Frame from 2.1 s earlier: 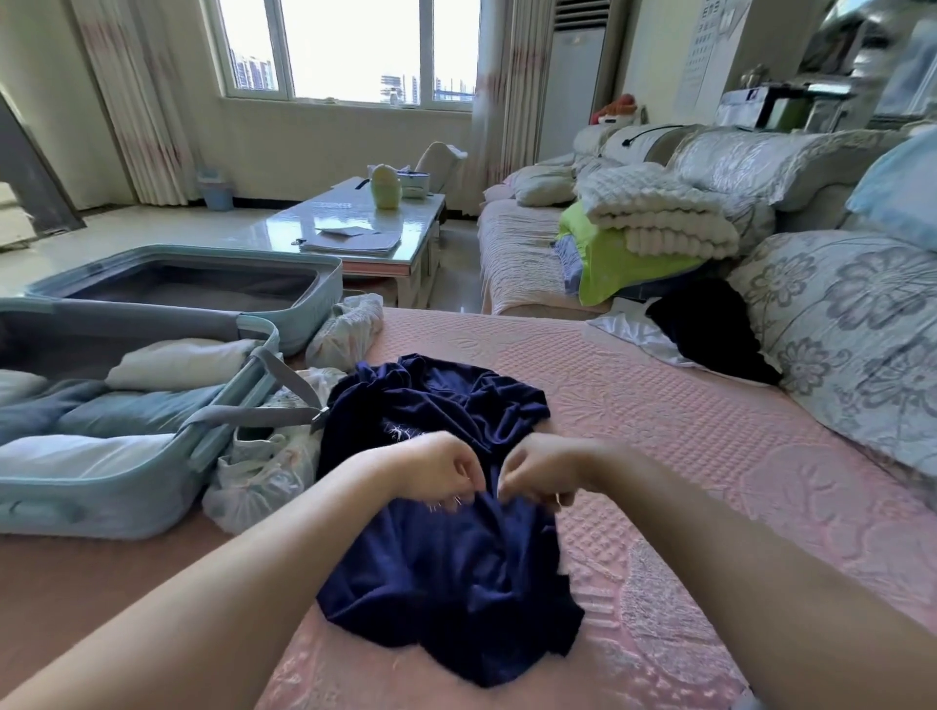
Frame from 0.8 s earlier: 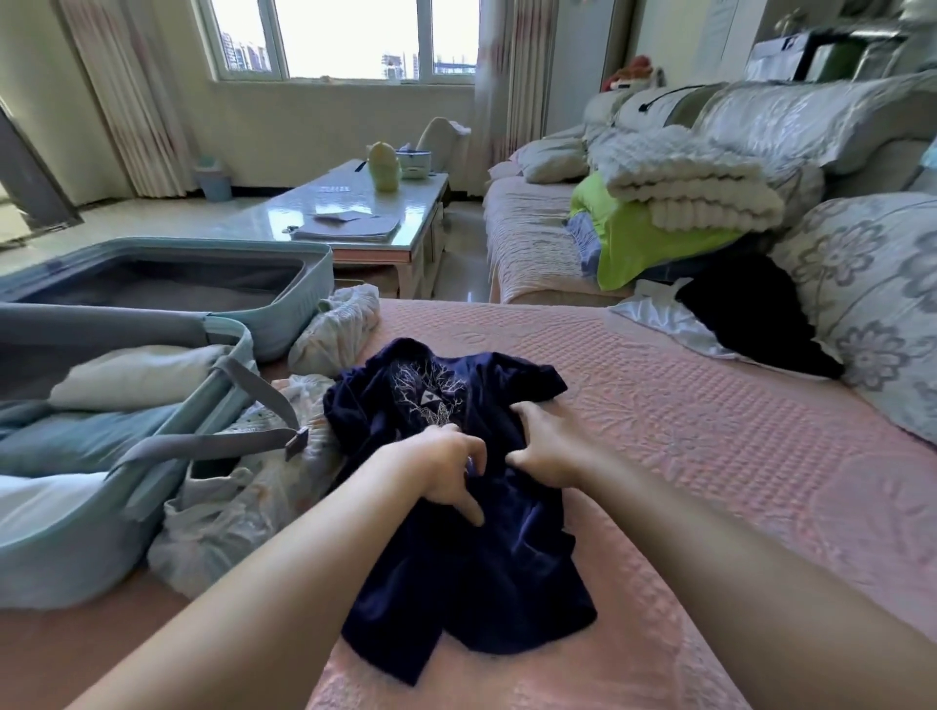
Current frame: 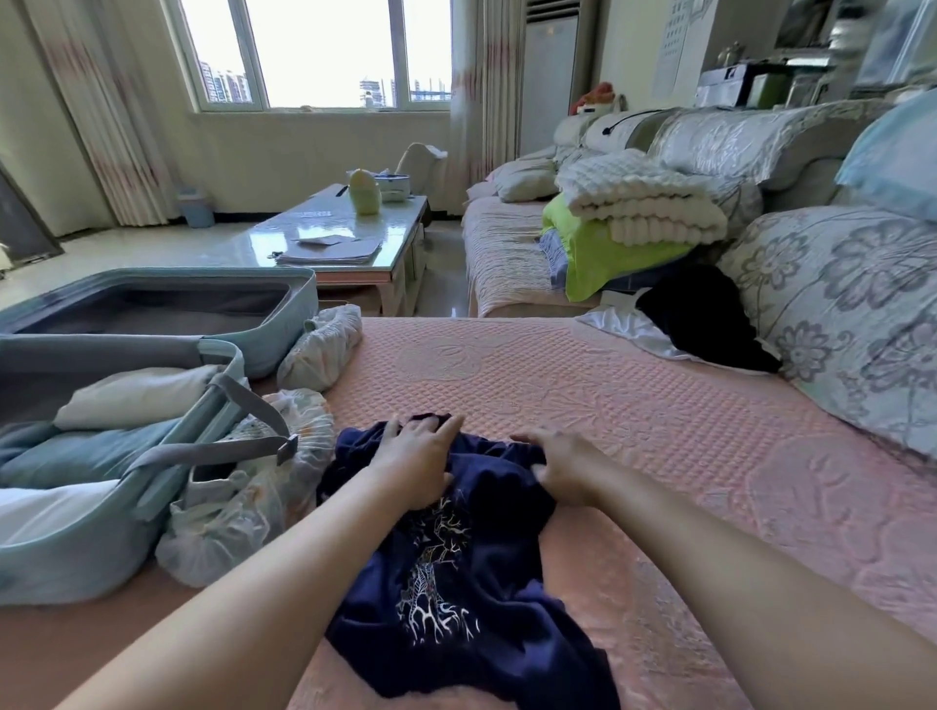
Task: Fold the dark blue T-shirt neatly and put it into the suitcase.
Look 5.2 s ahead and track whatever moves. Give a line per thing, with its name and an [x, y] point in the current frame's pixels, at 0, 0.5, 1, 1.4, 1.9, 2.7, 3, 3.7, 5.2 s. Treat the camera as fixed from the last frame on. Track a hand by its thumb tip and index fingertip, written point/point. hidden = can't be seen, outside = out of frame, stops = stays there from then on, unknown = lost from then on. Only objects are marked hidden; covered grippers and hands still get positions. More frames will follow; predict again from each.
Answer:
dark blue T-shirt: [461, 549] [453, 556] [437, 555] [432, 532] [455, 535] [572, 489] [616, 482] [539, 490] [527, 471]
left hand: [447, 471]/[460, 416] [421, 480]/[410, 507] [376, 446]/[375, 446] [302, 369]/[296, 347] [453, 434]/[444, 422] [591, 336]/[593, 332] [688, 381]/[687, 339] [456, 413]/[452, 400] [458, 604]/[461, 525]
right hand: [538, 464]/[513, 438] [549, 459]/[536, 438] [443, 481]/[435, 476] [510, 377]/[507, 377] [519, 470]/[544, 443] [686, 394]/[688, 391] [786, 418]/[801, 401] [555, 391]/[548, 387] [476, 590]/[483, 543]

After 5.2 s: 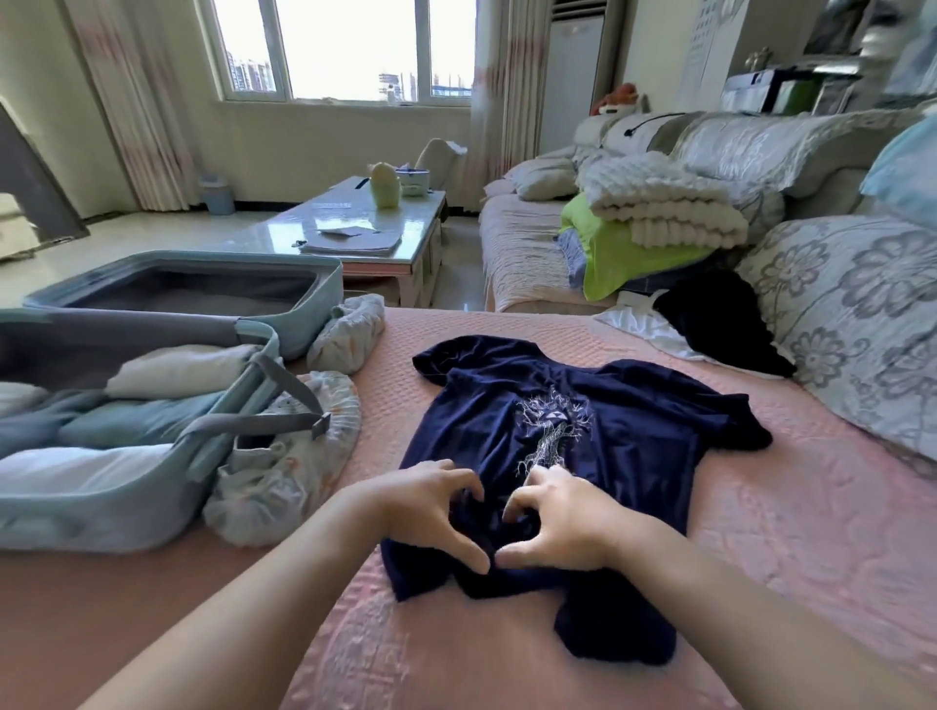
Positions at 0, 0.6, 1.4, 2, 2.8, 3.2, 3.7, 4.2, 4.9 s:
dark blue T-shirt: [549, 454] [544, 464] [554, 441] [563, 460] [538, 501] [538, 483] [526, 470] [561, 494] [550, 498]
left hand: [483, 571]/[484, 502] [407, 534]/[432, 508] [537, 503]/[551, 472] [483, 523]/[506, 551] [728, 488]/[698, 472] [732, 453]/[714, 456] [680, 423]/[674, 406] [542, 363]/[556, 358] [481, 356]/[478, 341]
right hand: [499, 559]/[504, 520] [617, 550]/[583, 522] [636, 495]/[607, 475] [643, 503]/[665, 500] [776, 460]/[735, 437] [752, 432]/[734, 430] [728, 427]/[702, 405] [640, 374]/[620, 368] [624, 373]/[620, 353]

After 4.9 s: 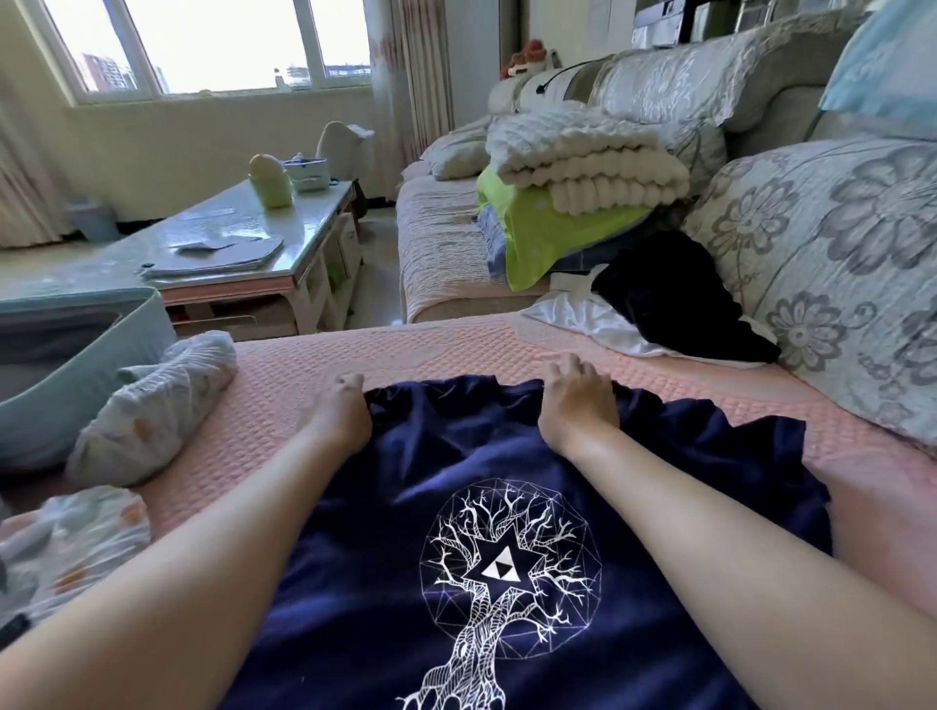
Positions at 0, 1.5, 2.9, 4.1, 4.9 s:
dark blue T-shirt: [483, 608] [487, 575] [448, 686] outside [490, 497]
left hand: [362, 404]/[359, 380] [306, 396]/[322, 367] outside/[210, 609] outside [384, 617]/[433, 539]
right hand: [562, 398]/[554, 368] [465, 390]/[471, 359] outside/[428, 666] outside [601, 618]/[546, 517]

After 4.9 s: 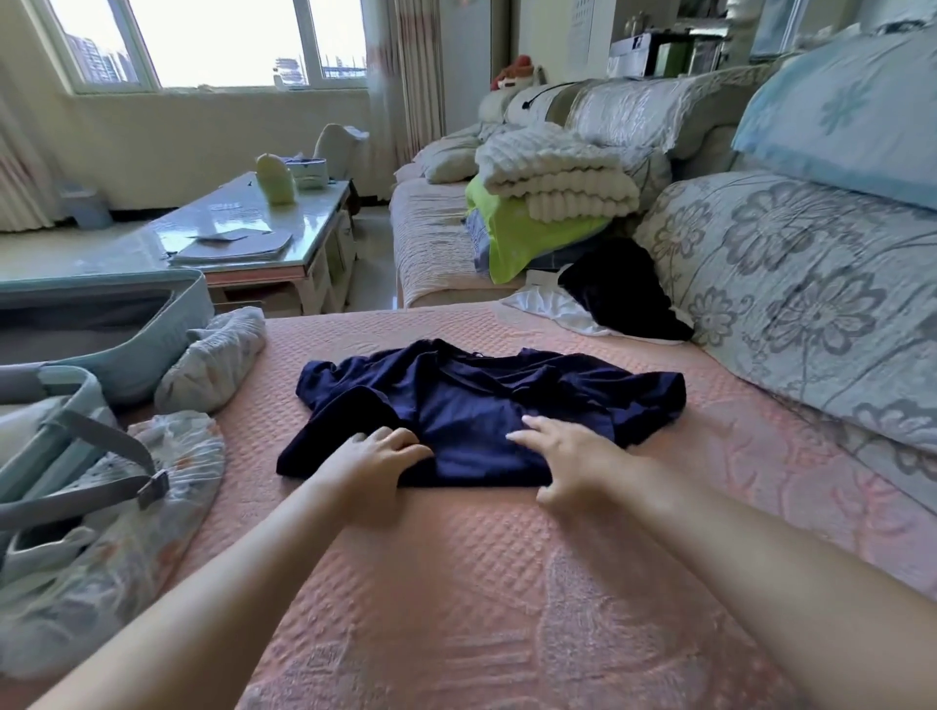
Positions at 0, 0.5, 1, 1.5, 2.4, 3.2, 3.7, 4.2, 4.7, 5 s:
dark blue T-shirt: [471, 417] [479, 447] [471, 491] [484, 519] [502, 521] [477, 528] [484, 525] stops
left hand: [398, 493]/[431, 448] [379, 504]/[383, 510] [573, 593]/[571, 557] [691, 628]/[711, 601] [410, 414]/[429, 401] [291, 433]/[300, 432] [333, 419]/[344, 389] [471, 443]/[468, 421] [492, 404]/[487, 404] [504, 404]/[490, 407]
right hand: [541, 489]/[510, 433] [604, 479]/[559, 487] [690, 513]/[649, 504] [727, 486]/[709, 480] [622, 404]/[609, 378] [416, 475]/[393, 429] [462, 452]/[445, 412] [595, 441]/[601, 421] [639, 396]/[649, 391] [650, 413]/[645, 379]

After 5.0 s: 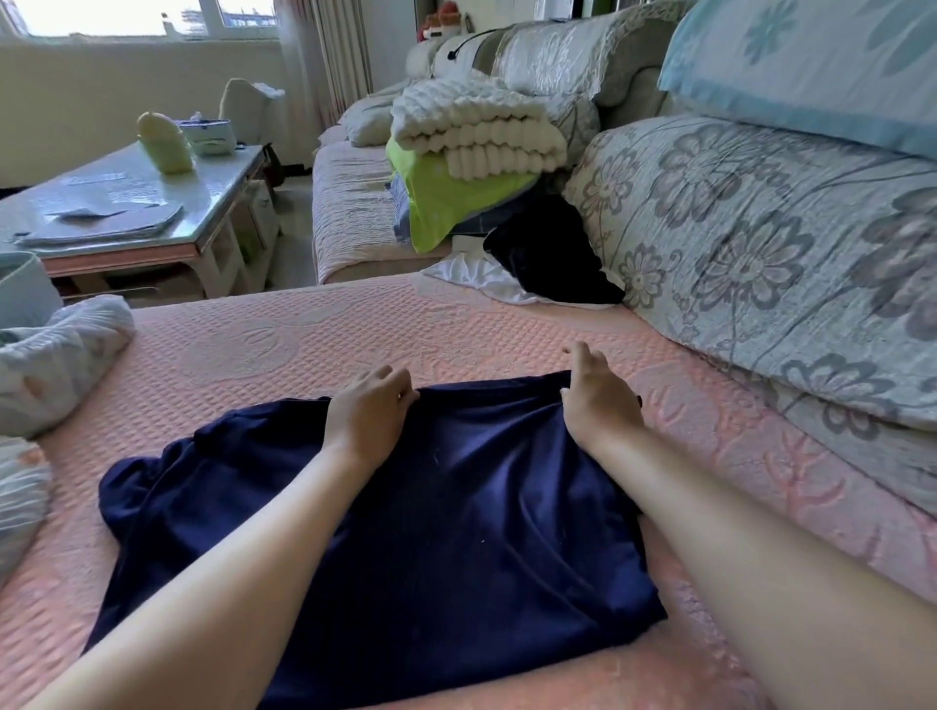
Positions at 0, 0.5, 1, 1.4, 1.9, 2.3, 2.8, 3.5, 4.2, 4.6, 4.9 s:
dark blue T-shirt: [403, 534] [367, 525] [377, 537] [366, 554] [370, 562] [387, 543] [386, 552] [392, 539] [387, 537] [336, 554] [297, 554]
left hand: [412, 391]/[397, 396] [506, 477]/[492, 426] [561, 655]/[561, 553] [550, 653]/[563, 634] [543, 626]/[562, 599] [229, 622]/[249, 573] [71, 631]/[54, 649] [239, 661]/[261, 574] [676, 632]/[656, 553] [511, 503]/[510, 504] [302, 617]/[308, 632]
right hand: [575, 388]/[569, 349] [568, 462]/[594, 438] [658, 524]/[631, 454] [619, 542]/[640, 496] [624, 594]/[590, 525] [445, 592]/[415, 547] [256, 684]/[232, 605] [353, 602]/[350, 522] [655, 492]/[607, 454] [600, 414]/[567, 409] [396, 430]/[362, 398]

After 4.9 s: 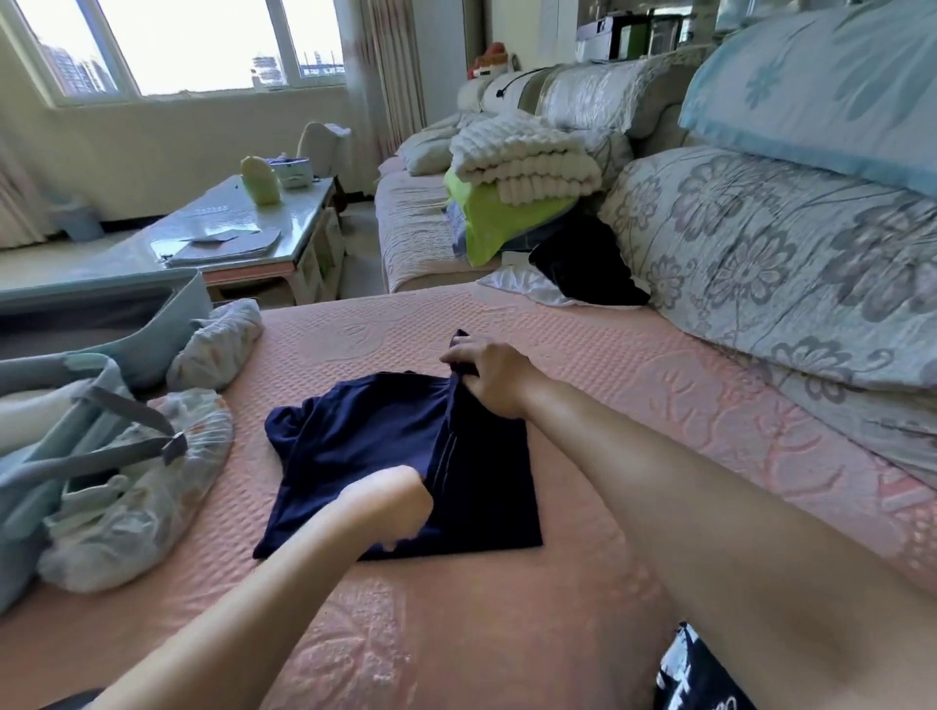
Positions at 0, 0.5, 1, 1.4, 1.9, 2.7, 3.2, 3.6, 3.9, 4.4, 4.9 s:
dark blue T-shirt: [407, 457] [421, 466] [426, 470] [425, 476] [423, 474] [388, 455] [394, 462] [403, 453] [413, 451] [463, 466] [462, 462]
left hand: [410, 497]/[413, 509] [434, 450]/[449, 421] [437, 383]/[430, 371] [402, 378]/[401, 379] [448, 412]/[453, 382] [441, 536]/[457, 513] [348, 483]/[354, 474] [313, 501]/[289, 495] [348, 434]/[341, 434] [451, 436]/[455, 447] [414, 398]/[441, 386]
right hand: [471, 379]/[447, 359] [488, 422]/[487, 388] [491, 366]/[489, 366] [482, 352]/[487, 357] [469, 390]/[463, 384] [479, 542]/[458, 478] [426, 488]/[410, 474] [365, 522]/[364, 468] [387, 486]/[390, 421] [472, 446]/[469, 444] [445, 424]/[452, 404]

